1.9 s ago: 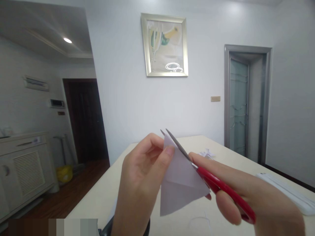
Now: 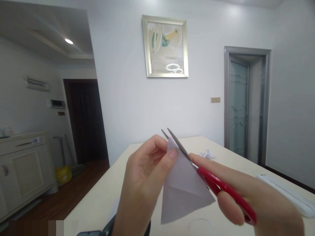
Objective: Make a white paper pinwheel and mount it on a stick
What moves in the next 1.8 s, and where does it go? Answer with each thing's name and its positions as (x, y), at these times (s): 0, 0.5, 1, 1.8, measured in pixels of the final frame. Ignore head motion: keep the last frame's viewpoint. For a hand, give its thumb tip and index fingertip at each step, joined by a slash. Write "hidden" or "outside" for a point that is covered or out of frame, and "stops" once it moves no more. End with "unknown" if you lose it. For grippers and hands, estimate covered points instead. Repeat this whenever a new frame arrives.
right hand: (202, 182)/(199, 194) (204, 182)/(191, 191) unknown

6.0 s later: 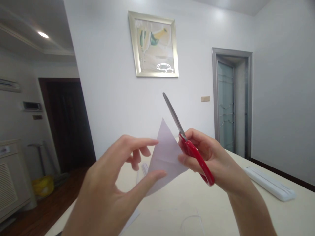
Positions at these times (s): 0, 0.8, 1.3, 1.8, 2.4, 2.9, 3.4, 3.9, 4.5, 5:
red-handled scissors: (187, 143) (189, 139) (197, 135) (197, 134) (205, 128) (206, 133) (201, 136) (183, 142) (185, 140) (181, 142)
folded white paper triangle: (166, 159) (169, 156) (173, 156) (172, 158) (165, 153) (157, 151) (156, 151) (159, 150) (165, 154) (169, 155)
right hand: (178, 161)/(184, 152) (184, 149)/(185, 151) (183, 156)/(188, 143) (183, 153)/(190, 138) (186, 141)/(195, 135) (189, 154)/(195, 144) (188, 157)/(189, 145) (177, 156)/(179, 147) stops

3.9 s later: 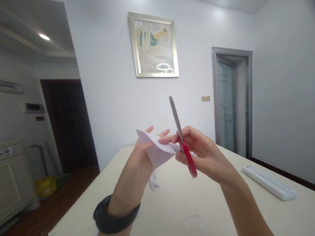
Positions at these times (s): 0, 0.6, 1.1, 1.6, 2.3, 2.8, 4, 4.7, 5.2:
red-handled scissors: (182, 141) (184, 139) (180, 141) (187, 140) (191, 140) (196, 141) (203, 134) (212, 122) (194, 134)
folded white paper triangle: (158, 149) (165, 153) (169, 154) (172, 150) (178, 151) (179, 151) (185, 172) (178, 167) (173, 147)
left hand: (153, 136)/(154, 127) (164, 144)/(164, 129) (168, 143)/(173, 133) (174, 165)/(176, 146) (171, 163)/(177, 161) (169, 164)/(175, 154) (171, 171)/(180, 175) (168, 170)/(172, 164) (163, 158)/(162, 151)
right hand: (176, 155)/(178, 145) (176, 154)/(179, 144) (175, 155)/(179, 145) (179, 155)/(184, 146) (180, 153)/(187, 144) (183, 153)/(194, 146) (186, 145)/(194, 134) (193, 135)/(200, 129) (182, 152)/(189, 139)

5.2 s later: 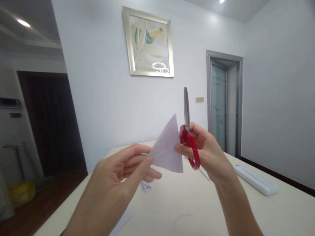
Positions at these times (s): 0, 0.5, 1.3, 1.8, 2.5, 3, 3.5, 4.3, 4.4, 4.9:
red-handled scissors: (188, 135) (179, 145) (174, 159) (180, 150) (183, 145) (187, 141) (189, 138) (193, 137) (192, 137) (192, 133)
folded white paper triangle: (167, 148) (165, 164) (162, 182) (154, 173) (158, 176) (159, 165) (158, 156) (153, 148) (144, 155) (148, 159)
left hand: (156, 160)/(156, 152) (162, 162)/(168, 154) (158, 153)/(155, 159) (137, 150)/(137, 147) (147, 153)/(132, 157) (158, 154)/(141, 122) (160, 155)/(163, 145) (153, 153)/(151, 139) (155, 154)/(156, 149) (161, 157)/(163, 161)
right hand: (176, 153)/(183, 140) (170, 163)/(176, 150) (169, 176)/(173, 161) (172, 166)/(176, 155) (175, 161)/(178, 148) (174, 158)/(182, 146) (176, 151)/(184, 141) (178, 152)/(184, 141) (178, 151)/(185, 142) (178, 148)/(182, 142)

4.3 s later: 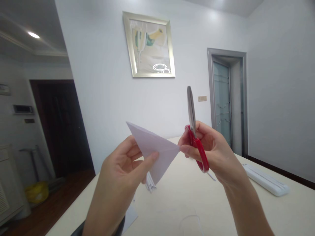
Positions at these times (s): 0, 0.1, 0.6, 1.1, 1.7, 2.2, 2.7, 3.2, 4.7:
red-handled scissors: (195, 138) (194, 137) (193, 134) (196, 132) (196, 132) (196, 134) (212, 123) (196, 137) (184, 159)
folded white paper triangle: (155, 149) (146, 156) (150, 161) (156, 148) (152, 142) (160, 143) (170, 132) (158, 146) (152, 176)
left hand: (156, 154)/(153, 140) (158, 155)/(158, 151) (163, 158)/(165, 162) (141, 142)/(140, 122) (158, 153)/(158, 140) (165, 156)/(169, 147) (159, 161)/(165, 163) (158, 158)/(160, 146) (140, 147)/(143, 153)
right hand: (181, 153)/(186, 141) (180, 152)/(187, 142) (180, 149)/(184, 143) (180, 149)/(186, 136) (179, 147)/(188, 139) (182, 147)/(191, 138) (192, 137)/(200, 131) (183, 153)/(190, 141) (181, 171)/(184, 160)

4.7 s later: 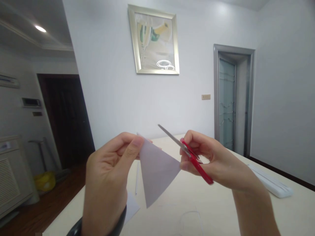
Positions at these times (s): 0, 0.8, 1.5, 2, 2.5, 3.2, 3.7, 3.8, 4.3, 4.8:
red-handled scissors: (188, 154) (196, 139) (206, 126) (208, 124) (185, 140) (176, 146) (190, 193) (202, 211) (186, 195) (165, 159)
folded white paper triangle: (156, 169) (159, 152) (166, 149) (169, 154) (141, 131) (106, 132) (107, 133) (107, 133) (105, 134) (103, 133)
left hand: (145, 140)/(147, 146) (173, 156)/(174, 149) (176, 166)/(179, 153) (181, 182)/(185, 196) (163, 154)/(166, 160) (151, 142)/(150, 140) (152, 143)/(150, 139) (152, 142)/(150, 140) (152, 142)/(151, 141) (150, 141)/(152, 143)
right hand: (185, 166)/(188, 155) (183, 154)/(192, 143) (190, 139)/(195, 131) (190, 141)/(198, 129) (176, 151)/(181, 146) (178, 158)/(174, 165) (188, 179)/(170, 162) (194, 168)/(172, 160) (176, 179)/(180, 179) (175, 145)/(176, 149)

